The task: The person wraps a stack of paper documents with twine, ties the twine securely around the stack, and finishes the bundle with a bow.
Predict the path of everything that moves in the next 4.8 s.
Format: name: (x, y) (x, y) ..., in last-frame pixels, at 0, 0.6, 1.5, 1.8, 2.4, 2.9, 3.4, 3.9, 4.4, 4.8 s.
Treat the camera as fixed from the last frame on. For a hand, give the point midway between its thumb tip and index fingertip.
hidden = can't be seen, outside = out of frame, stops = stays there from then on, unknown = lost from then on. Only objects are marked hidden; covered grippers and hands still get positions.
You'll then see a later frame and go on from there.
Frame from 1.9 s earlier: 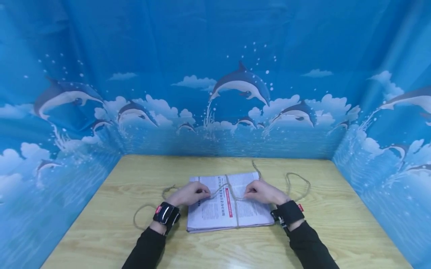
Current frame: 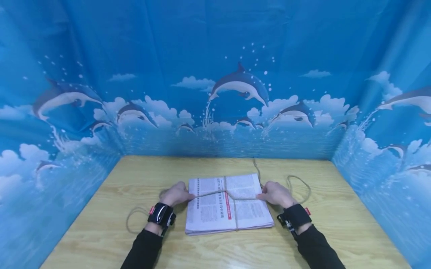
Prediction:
stack of printed newspapers: (228, 204) (228, 203) (224, 196) (225, 184) (225, 188) (227, 197) stops
long brown twine: (226, 191) (227, 190) (228, 188) (229, 180) (226, 188) (228, 196) stops
left hand: (189, 197) (191, 193) (195, 179) (190, 176) (187, 192) (187, 203) (197, 197) (196, 197) (187, 197) (185, 193)
right hand: (260, 197) (260, 198) (257, 191) (260, 174) (262, 186) (263, 195) (273, 193) (272, 196) (262, 192) (264, 192)

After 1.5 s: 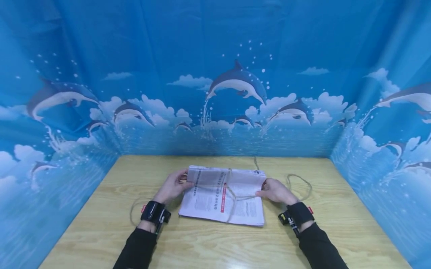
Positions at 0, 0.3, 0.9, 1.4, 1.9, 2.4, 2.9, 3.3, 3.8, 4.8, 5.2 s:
stack of printed newspapers: (223, 195) (224, 183) (223, 187) (225, 197) stops
long brown twine: (227, 188) (227, 179) (225, 187) (226, 195) stops
left hand: (193, 178) (188, 175) (186, 192) (185, 202) (196, 197) (194, 196) (186, 196) stops
right hand: (256, 190) (258, 173) (261, 185) (262, 193) (271, 192) (270, 194) (260, 191) (263, 190) stops

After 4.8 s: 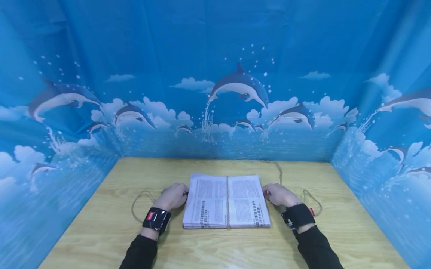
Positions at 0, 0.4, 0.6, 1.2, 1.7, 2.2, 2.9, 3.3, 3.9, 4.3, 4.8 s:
left hand: (187, 198) (186, 197) (185, 196) (172, 197) (171, 187) (179, 165) (214, 133) (240, 131) (268, 173) (253, 173) (267, 155)
right hand: (265, 198) (266, 196) (265, 197) (276, 190) (275, 181) (287, 158) (328, 146) (329, 146) (328, 146) (310, 149) (286, 155)

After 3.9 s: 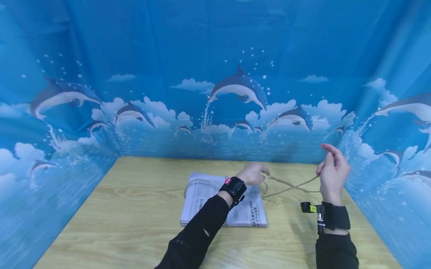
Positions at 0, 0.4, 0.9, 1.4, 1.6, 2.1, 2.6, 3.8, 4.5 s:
left hand: (266, 174) (251, 174) (265, 156) (270, 160) (269, 148) (257, 127) (263, 159) (204, 163) (210, 184)
right hand: (325, 148) (307, 151) (284, 157) (278, 161) (276, 163) (272, 166) (268, 168) (260, 175) (254, 182)

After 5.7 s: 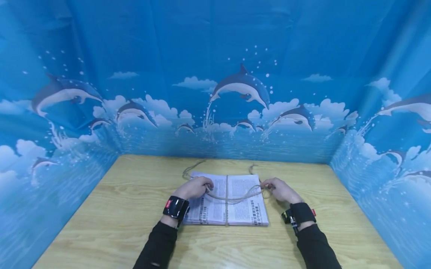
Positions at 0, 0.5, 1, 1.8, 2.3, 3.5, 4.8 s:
left hand: (208, 188) (209, 189) (213, 183) (217, 189) (224, 191) (220, 189) (235, 178)
right hand: (265, 189) (279, 189) (281, 182) (243, 196) (238, 194) (250, 183) (277, 175)

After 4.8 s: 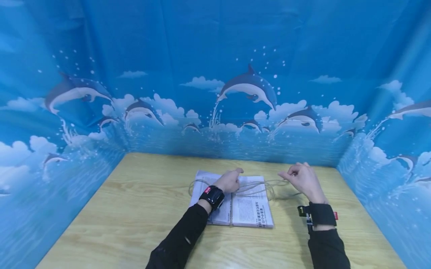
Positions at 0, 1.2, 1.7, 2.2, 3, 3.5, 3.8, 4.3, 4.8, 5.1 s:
left hand: (240, 178) (243, 190) (244, 177) (214, 162) (190, 182) (181, 186) (174, 183) (198, 182) (201, 180) (203, 180)
right hand: (282, 177) (288, 180) (287, 178) (283, 184) (297, 188) (309, 179) (304, 181) (259, 190) (249, 199) (248, 197)

